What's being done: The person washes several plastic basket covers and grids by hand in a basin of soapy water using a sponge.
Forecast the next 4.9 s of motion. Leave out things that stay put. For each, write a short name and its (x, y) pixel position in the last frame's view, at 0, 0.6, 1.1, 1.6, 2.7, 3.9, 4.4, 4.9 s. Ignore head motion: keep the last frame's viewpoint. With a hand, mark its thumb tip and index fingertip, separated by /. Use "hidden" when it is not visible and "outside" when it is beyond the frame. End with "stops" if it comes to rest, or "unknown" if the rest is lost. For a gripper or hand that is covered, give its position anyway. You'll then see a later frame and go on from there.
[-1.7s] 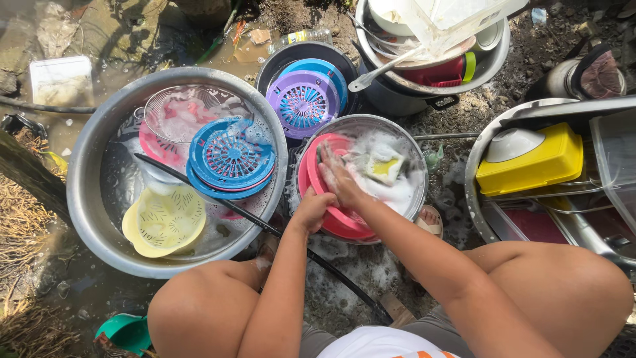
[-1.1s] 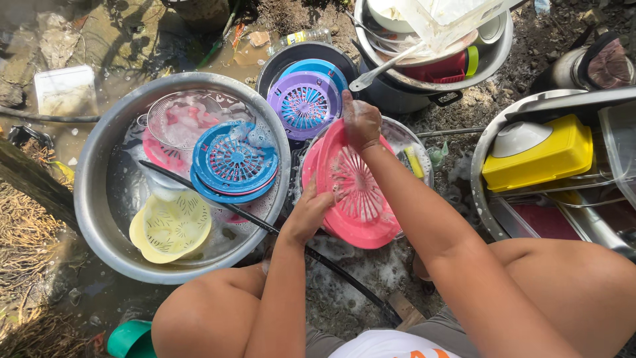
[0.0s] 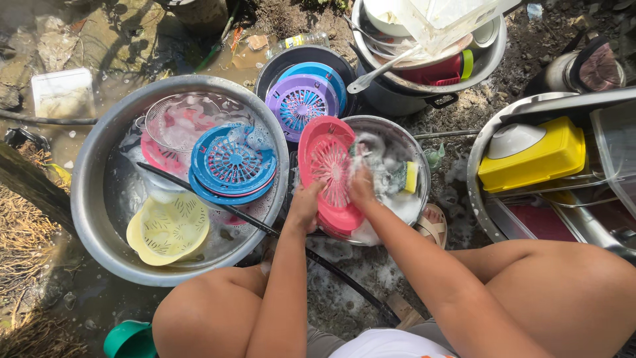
pink plastic slotted plate holder: (329, 173) (332, 157) (336, 162) (345, 143) (331, 167) (349, 178) (270, 112) (220, 139)
dark green scouring pad: (360, 159) (315, 185) (313, 190) (420, 131) (316, 154) (357, 138) (389, 125) (361, 182)
left hand: (320, 178)/(323, 171) (300, 165)/(312, 154) (294, 163)/(316, 161) (304, 161)/(299, 151) (327, 186)/(322, 159) (353, 198)/(354, 183) (273, 170)/(266, 158) (306, 181)/(300, 172)
right hand: (356, 172)/(356, 149) (318, 203)/(311, 178) (311, 217)/(306, 180) (403, 124)/(399, 134) (321, 170)/(310, 153) (342, 126)/(355, 147) (379, 117)/(390, 113) (365, 196)/(355, 172)

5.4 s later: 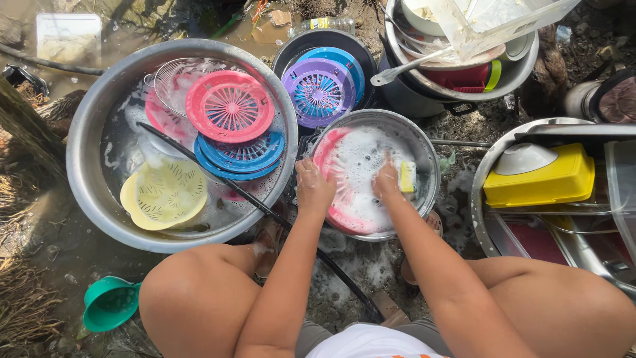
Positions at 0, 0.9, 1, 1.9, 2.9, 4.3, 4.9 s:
pink plastic slotted plate holder: (343, 181) (382, 157) (391, 157) (405, 148) (401, 176) (396, 123) (392, 146)
dark green scouring pad: (368, 157) (373, 117) (337, 128) hidden (312, 170) (383, 145) (369, 110)
left hand: (329, 173)/(304, 158) (341, 177)/(344, 162) (347, 171)/(350, 158) (325, 171)/(330, 152) (293, 152)/(305, 141) (336, 152)/(330, 125) (350, 162)/(356, 149)
right hand: (377, 168)/(384, 148) (363, 133)/(377, 106) (336, 157)/(328, 138) (358, 93)/(355, 108) (307, 188)/(303, 158) (372, 155)/(386, 138) (365, 132)/(363, 105)

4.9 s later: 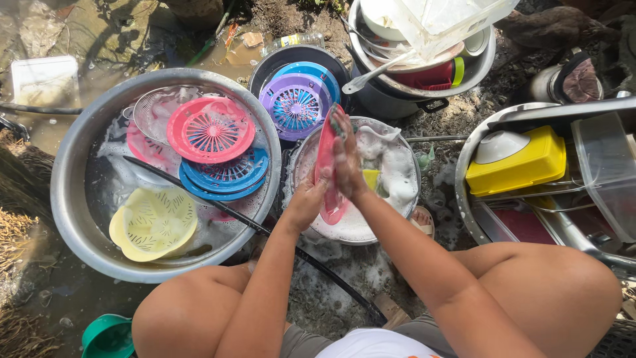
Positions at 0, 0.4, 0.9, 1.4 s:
pink plastic slotted plate holder: (331, 167) (331, 167) (343, 169) (343, 187)
dark green scouring pad: (337, 123) (345, 114) (356, 111) hidden
left hand: (327, 174)/(333, 160) (335, 198)/(336, 163) (333, 195)/(339, 176) (343, 182)/(341, 179)
right hand: (335, 144)/(332, 119) (348, 134)/(347, 108) (350, 97)/(347, 114) (318, 127)/(332, 148)

